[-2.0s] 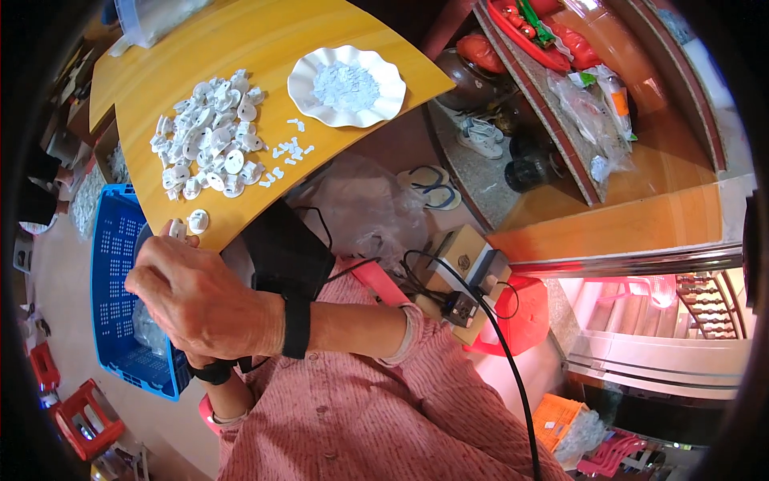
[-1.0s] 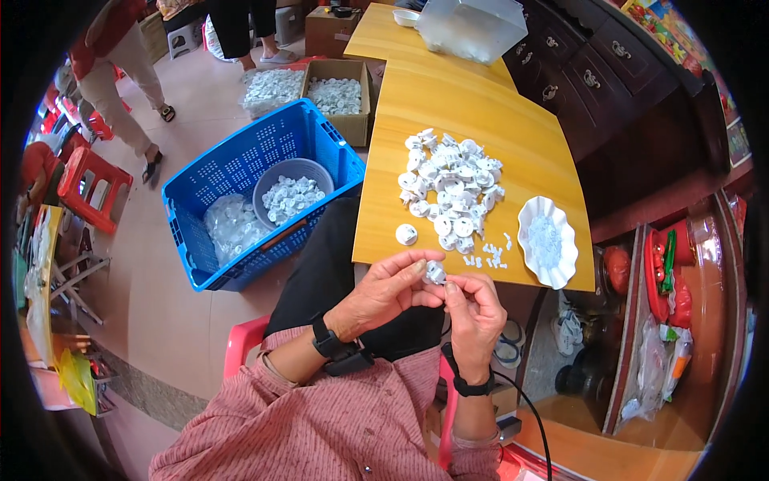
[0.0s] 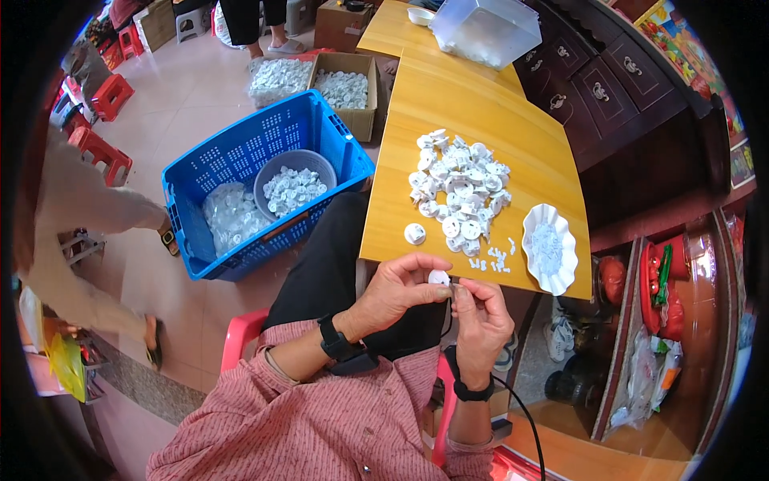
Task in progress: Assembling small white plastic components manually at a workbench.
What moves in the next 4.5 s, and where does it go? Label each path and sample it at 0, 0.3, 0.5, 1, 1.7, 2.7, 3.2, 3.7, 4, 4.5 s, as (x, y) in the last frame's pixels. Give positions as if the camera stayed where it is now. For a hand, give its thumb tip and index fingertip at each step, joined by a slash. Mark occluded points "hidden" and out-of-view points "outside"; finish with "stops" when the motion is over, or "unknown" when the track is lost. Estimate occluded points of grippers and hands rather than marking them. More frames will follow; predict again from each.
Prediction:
white round plastic part: (439, 279) (444, 281) (448, 280) (455, 284) (449, 281) (448, 282) (439, 267) hidden hidden hidden
white round plastic part: (415, 233) (415, 233) (415, 233) (415, 233) (415, 233) (415, 233) (415, 233) (415, 233) (415, 233) (428, 249)
left hand: (439, 287)/(449, 265) (444, 292)/(452, 266) (445, 293)/(455, 266) (443, 294)/(454, 271) (441, 291)/(452, 271) (439, 291)/(450, 273) (432, 271)/(441, 255) (318, 158)/(302, 147) (383, 205)/(380, 195) (421, 247)/(426, 229)
right hand: (459, 290)/(462, 284) (461, 289)/(462, 283) (464, 288)/(466, 282) (466, 286)/(469, 282) (457, 288)/(462, 283) (456, 289)/(458, 289) (463, 285)/(463, 286) (491, 283)/(493, 281) (486, 282)/(489, 272) (474, 283)/(476, 272)

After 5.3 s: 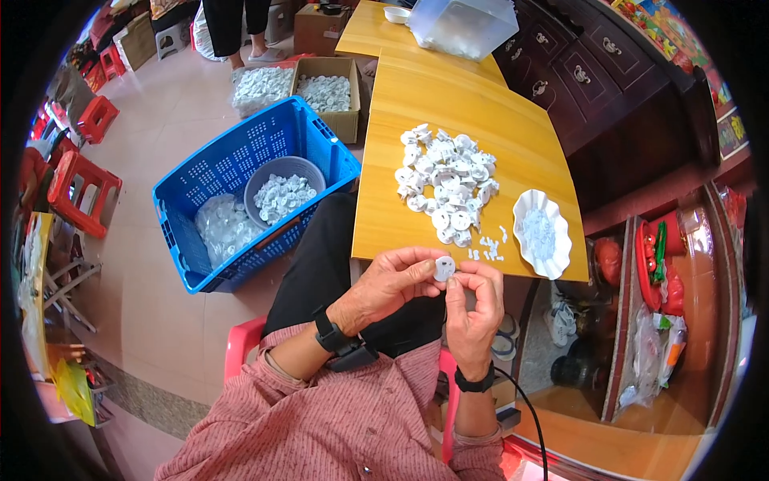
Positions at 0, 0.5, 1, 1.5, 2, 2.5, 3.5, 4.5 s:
left hand: (425, 262)/(444, 255) (429, 270)/(445, 257) (437, 283)/(448, 266) (429, 271)/(443, 260) (433, 273)/(445, 262) (432, 270)/(443, 261) (385, 206)/(383, 195) (440, 256)/(445, 240)
right hand: (454, 281)/(461, 280) (450, 284)/(461, 283) (450, 286)/(459, 283) (452, 283)/(457, 283) (450, 284)/(457, 283) (450, 279)/(456, 279) (461, 275)/(458, 270) (459, 276)/(466, 266)

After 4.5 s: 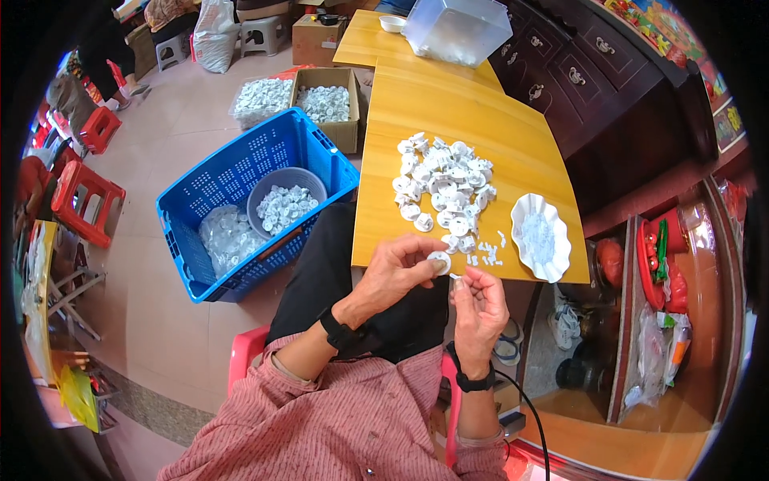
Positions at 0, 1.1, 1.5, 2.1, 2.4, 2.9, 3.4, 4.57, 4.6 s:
white round plastic part: (439, 262) (444, 276) stops
left hand: (439, 262)/(443, 246) (432, 283)/(446, 262) (432, 280)/(443, 263) stops
right hand: (458, 282)/(465, 271) (455, 283)/(461, 276) (450, 286)/(453, 277) (451, 287)/(456, 280) (449, 288)/(453, 281) (448, 287)/(450, 282) stops

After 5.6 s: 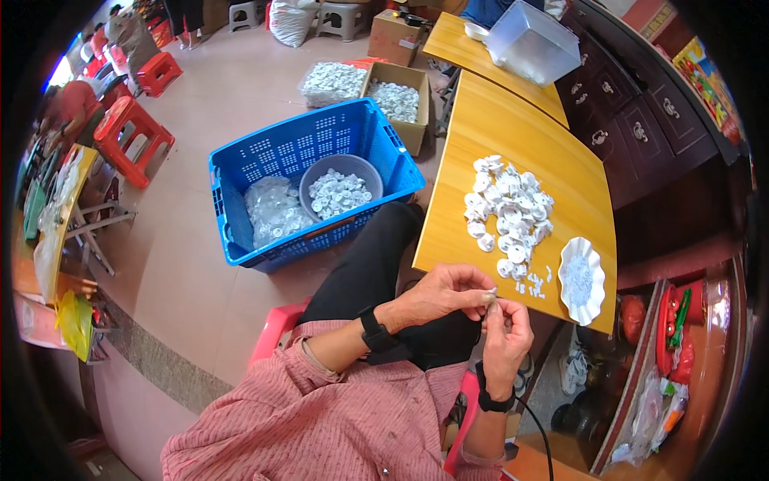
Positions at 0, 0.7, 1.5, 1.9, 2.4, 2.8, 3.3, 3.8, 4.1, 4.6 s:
white round plastic part: (505, 268) (505, 268) (505, 268) (507, 270) (504, 268) (504, 274) (503, 295) stops
left hand: (487, 293)/(494, 289) (356, 163)/(359, 160) (489, 261)/(488, 250) (506, 277)/(504, 258) (502, 271)/(501, 259) (500, 267)/(508, 261) (493, 282)/(505, 279) (495, 288)/(507, 284) stops
right hand: (493, 305)/(493, 308) (520, 303)/(519, 304) (514, 306)/(521, 288) (510, 305)/(517, 293) (509, 302)/(514, 300) (514, 303)/(517, 302) (509, 306)/(515, 306) stops

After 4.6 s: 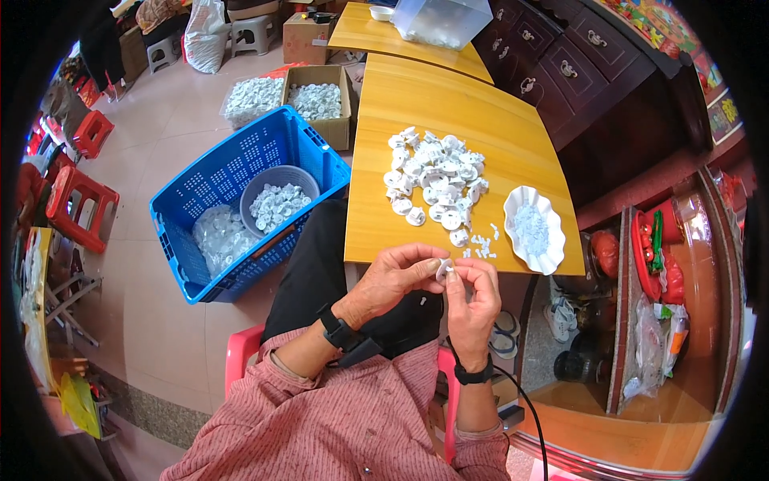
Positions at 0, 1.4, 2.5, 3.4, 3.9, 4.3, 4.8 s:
white round plastic part: (416, 216) (416, 216) (416, 216) (416, 216) (416, 216) (420, 222) (427, 228)
tiny white plastic pin: hidden hidden (417, 301) hidden hidden hidden (436, 281)
left hand: (432, 262)/(445, 256) (430, 264)/(442, 258) (269, 166)/(274, 166) (435, 286)/(439, 274) (419, 271)/(421, 260) (417, 223)/(425, 206) (419, 233)/(430, 217)
right hand: (451, 276)/(457, 276) (446, 275)/(450, 278) (440, 275)/(444, 276) (444, 291)/(444, 288) (426, 302)/(424, 294) (428, 301)/(428, 299) (441, 283)/(440, 279)

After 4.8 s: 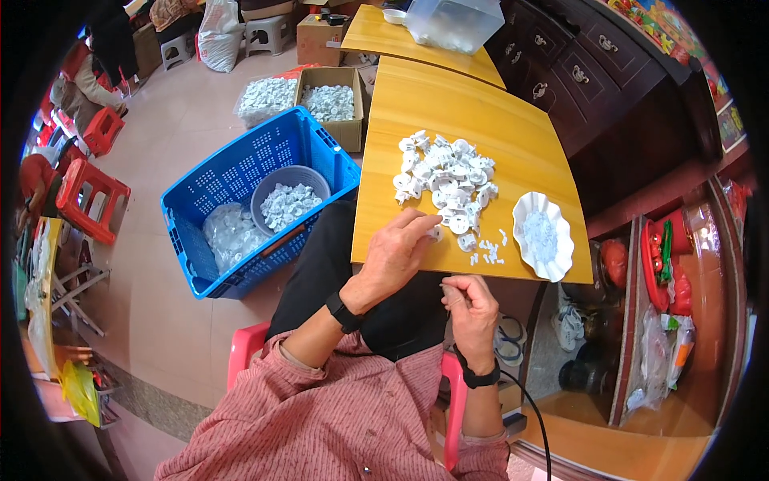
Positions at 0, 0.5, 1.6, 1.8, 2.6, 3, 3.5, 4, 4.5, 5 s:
white round plastic part: (435, 232) hidden (412, 232) stops
white round plastic part: hidden (436, 226) (447, 267) (448, 267) (446, 266) (447, 270) (445, 269) (417, 236) (340, 169) hidden
tiny white plastic pin: (442, 285) (454, 268) (455, 275) (453, 274) hidden hidden hidden hidden hidden hidden
left hand: (428, 237)/(438, 221) (429, 232)/(436, 215) (430, 266)/(447, 255) (431, 266)/(447, 255) (432, 267)/(445, 255) (435, 269)/(446, 259) (432, 268)/(445, 257) (409, 236)/(418, 228) (332, 171)/(339, 164) (384, 207)/(384, 200)
right hand: (448, 287)/(446, 284) (457, 272)/(457, 264) (459, 279)/(469, 265) (458, 280)/(467, 266) (457, 277)/(463, 271) (453, 278)/(457, 283) (453, 276)/(453, 280) stops

